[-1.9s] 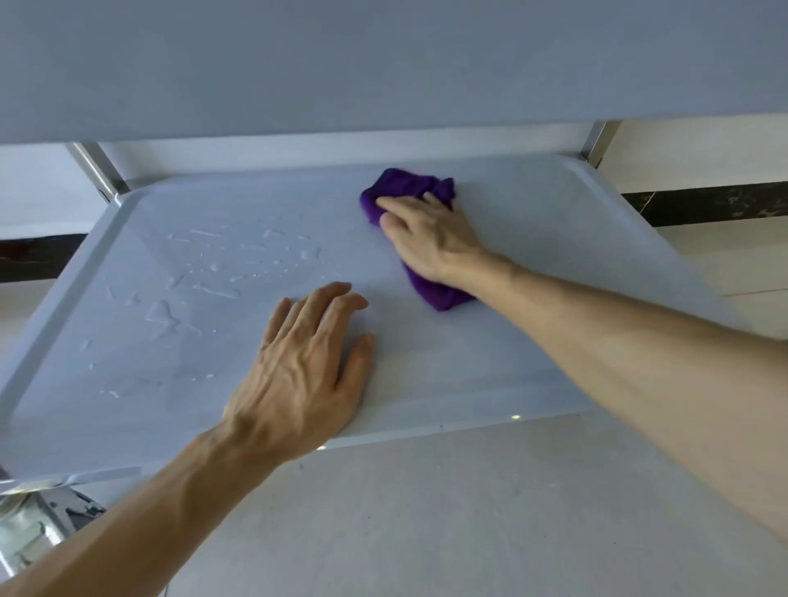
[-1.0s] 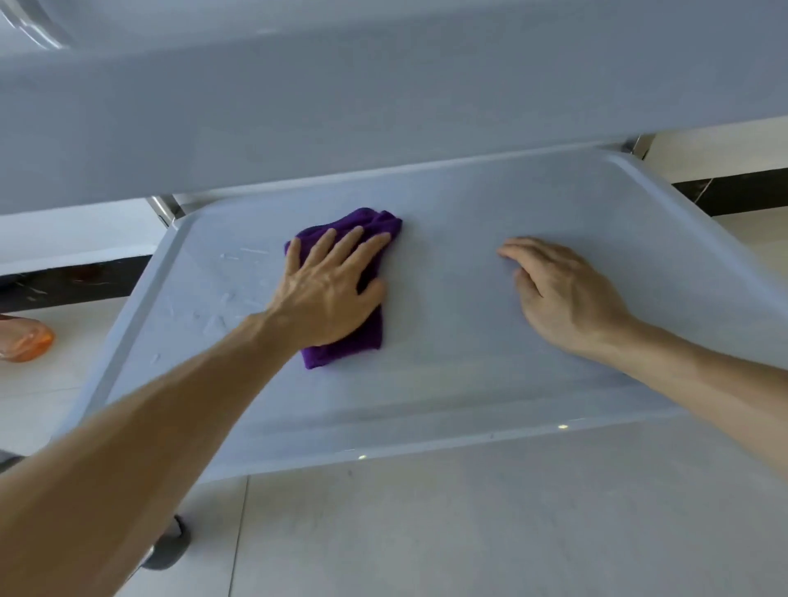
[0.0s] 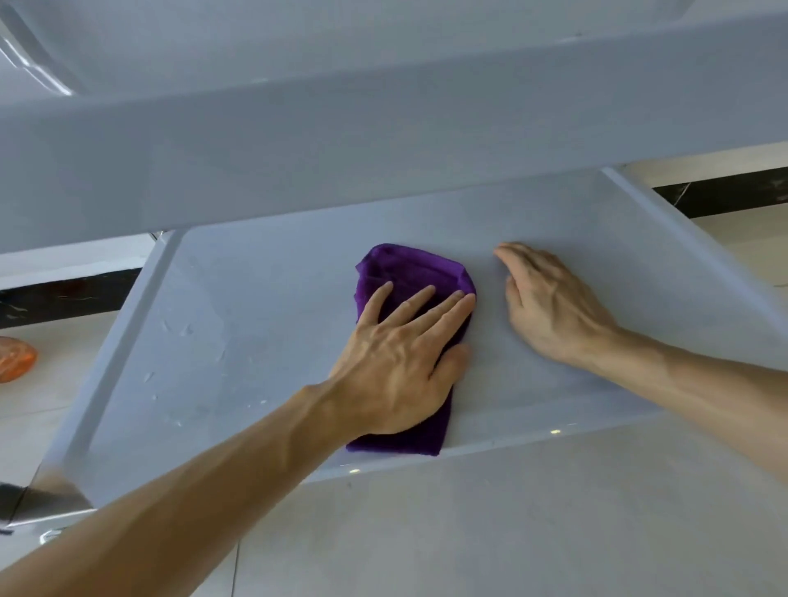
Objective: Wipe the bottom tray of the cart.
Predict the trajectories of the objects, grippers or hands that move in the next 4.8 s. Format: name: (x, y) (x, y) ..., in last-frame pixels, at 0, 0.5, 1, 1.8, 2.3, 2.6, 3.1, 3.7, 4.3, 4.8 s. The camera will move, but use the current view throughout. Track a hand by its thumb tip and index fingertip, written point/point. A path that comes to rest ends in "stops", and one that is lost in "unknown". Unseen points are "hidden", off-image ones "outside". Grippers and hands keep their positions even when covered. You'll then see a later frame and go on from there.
purple cleaning cloth: (409, 345) (263, 263) (245, 382) (97, 461) (206, 449) (85, 477) (188, 296) (153, 307) (275, 278) (272, 438)
left hand: (462, 342)/(469, 289) (290, 252)/(289, 224) (285, 362)/(296, 312) (152, 453)/(170, 385) (260, 470)/(281, 396) (142, 456)/(148, 382) (234, 274)/(220, 246) (159, 294)/(151, 287) (310, 264)/(309, 235) (322, 413)/(346, 358)
right hand: (517, 280)/(508, 248) (495, 283)/(493, 256) (493, 284)/(491, 263) (405, 318)/(391, 287) (401, 325)/(391, 289) (402, 320)/(392, 289) (396, 331)/(393, 295) (395, 330)/(390, 296) (397, 325)/(390, 293) (402, 326)/(389, 290)

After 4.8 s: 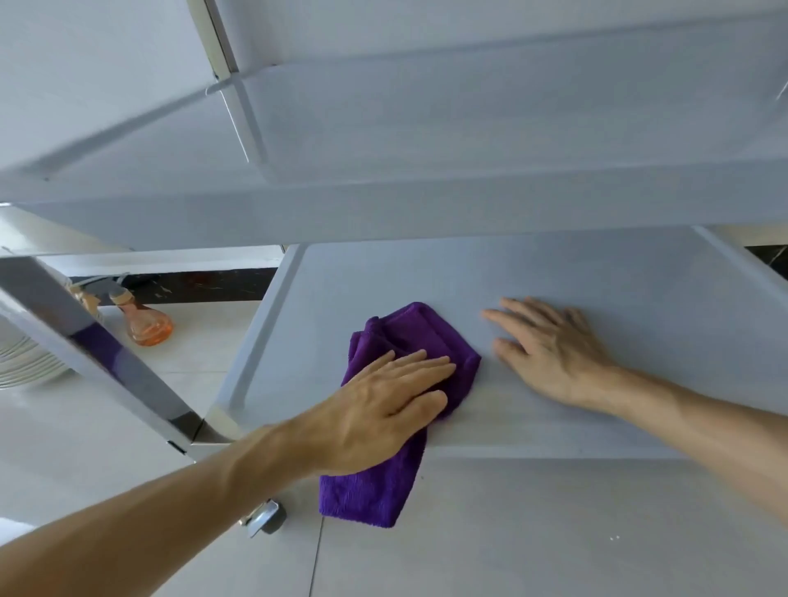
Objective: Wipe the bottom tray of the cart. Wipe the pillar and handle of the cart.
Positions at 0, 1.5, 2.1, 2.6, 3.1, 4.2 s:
purple cleaning cloth: (396, 406) outside outside outside outside hidden
left hand: (442, 390)/(456, 354) outside outside outside outside outside
right hand: (495, 339)/(484, 308) outside outside outside outside unknown

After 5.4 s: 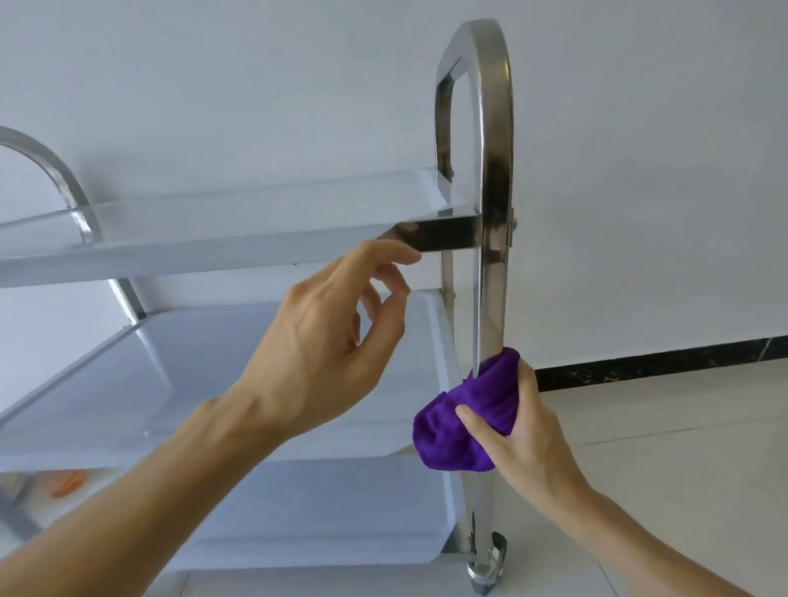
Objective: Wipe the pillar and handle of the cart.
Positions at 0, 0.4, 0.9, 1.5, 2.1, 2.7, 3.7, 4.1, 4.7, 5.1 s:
purple cleaning cloth: (468, 418) (431, 506) outside hidden hidden outside outside outside outside outside
three-tier steel cart: (252, 369) (253, 412) (126, 498) outside outside outside outside stops
left hand: (392, 293)/(410, 260) (489, 134)/(409, 23) unknown
right hand: (461, 413)/(486, 364) (415, 509)/(453, 429) unknown

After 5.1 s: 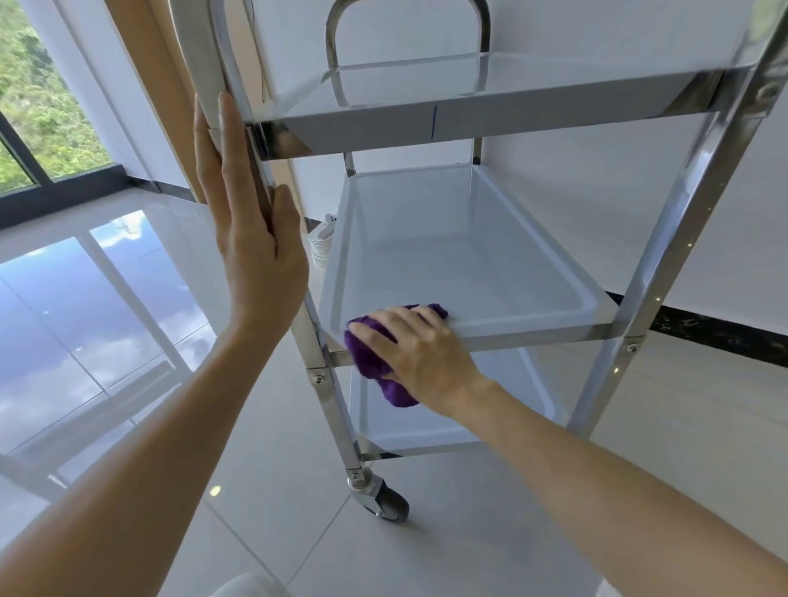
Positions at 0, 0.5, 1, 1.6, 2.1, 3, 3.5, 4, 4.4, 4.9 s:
purple cleaning cloth: (392, 351) (549, 337) (512, 417) (393, 462) (457, 436) (432, 441) (527, 459) (612, 371) (608, 32) (494, 327)
left hand: (271, 192)/(220, 118) (281, 197)/(230, 127) (315, 311)/(259, 260) (312, 315)/(257, 277) (312, 311)/(250, 280) (319, 316)/(261, 279) (296, 306)/(236, 258) (214, 3)/outside outside outside
right hand: (384, 360)/(363, 323) (542, 347)/(536, 300) (515, 427)/(498, 377) (387, 465)/(364, 425) (463, 457)/(434, 419) (445, 461)/(408, 414) (520, 452)/(500, 403) (608, 368)/(611, 291) outside (482, 323)/(518, 262)

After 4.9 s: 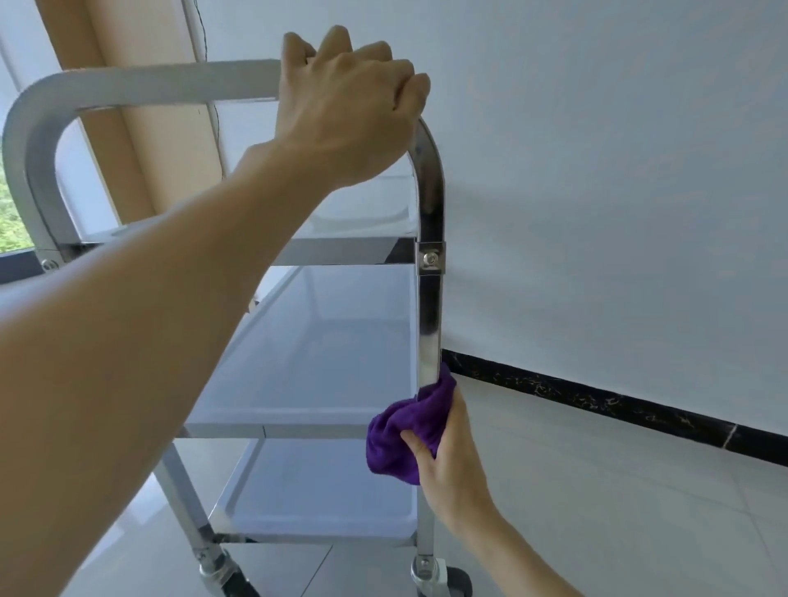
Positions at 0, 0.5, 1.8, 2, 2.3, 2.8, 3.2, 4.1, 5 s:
purple cleaning cloth: (411, 431) hidden hidden hidden hidden (407, 466) (424, 435) (370, 262) (254, 280)
three-tier steel cart: (326, 338) (326, 338) (326, 338) (326, 338) (326, 338) (326, 338) (326, 338) (179, 387) (154, 434)

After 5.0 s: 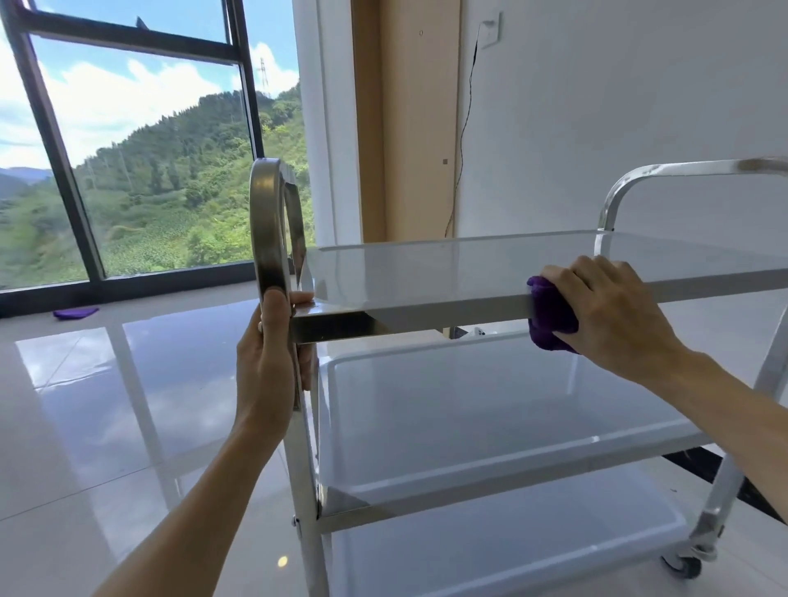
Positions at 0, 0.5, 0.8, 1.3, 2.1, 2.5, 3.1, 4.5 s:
purple cleaning cloth: (557, 313) (590, 324) (524, 325) (446, 321) (630, 318) (639, 326) (632, 322) outside
three-tier steel cart: (492, 412) (534, 420) (544, 419) (559, 407) stops
left hand: (273, 291)/(318, 301) (294, 225)/(292, 214) (309, 227)/(310, 218) (317, 233)/(314, 219) (336, 243)/(318, 191) (522, 289)/(515, 293) (519, 282)/(513, 290) (710, 321)/(706, 290)
right hand: (558, 315)/(554, 272) (585, 325)/(582, 282) (510, 335)/(503, 284) (440, 340)/(423, 285) (614, 317)/(610, 277) (635, 330)/(624, 281) (622, 314)/(608, 274) outside

